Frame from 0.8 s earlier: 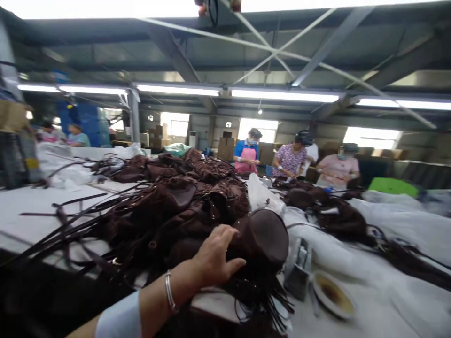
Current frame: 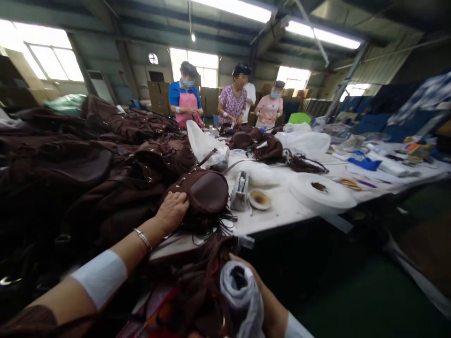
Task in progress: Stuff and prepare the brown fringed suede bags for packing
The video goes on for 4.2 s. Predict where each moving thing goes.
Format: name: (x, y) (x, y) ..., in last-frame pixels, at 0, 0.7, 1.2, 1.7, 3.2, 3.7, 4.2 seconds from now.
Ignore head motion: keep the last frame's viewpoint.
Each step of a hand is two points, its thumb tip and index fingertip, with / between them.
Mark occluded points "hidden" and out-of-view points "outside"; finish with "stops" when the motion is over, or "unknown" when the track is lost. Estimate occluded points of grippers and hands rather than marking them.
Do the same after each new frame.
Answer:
brown fringed suede bag with white-wrapped strap: (210, 293) (214, 318) (238, 284) (219, 265) hidden (223, 210) (211, 201)
left hand: (185, 206)/(190, 202) (218, 277)/(208, 281) (223, 247)/(226, 249) (203, 231)/(205, 233) unknown
right hand: (229, 253)/(220, 259) (244, 303)/(227, 265) (279, 236)/(261, 220) (254, 262)/(244, 241) unknown

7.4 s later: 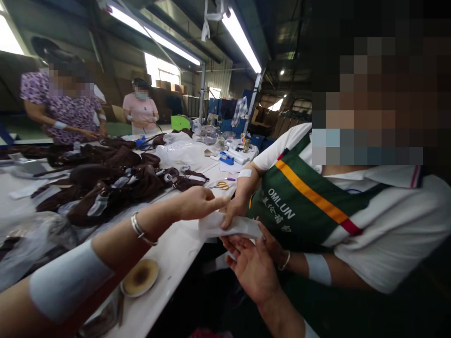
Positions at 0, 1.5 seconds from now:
right hand: (259, 233)/(238, 233) (235, 240)/(233, 245)

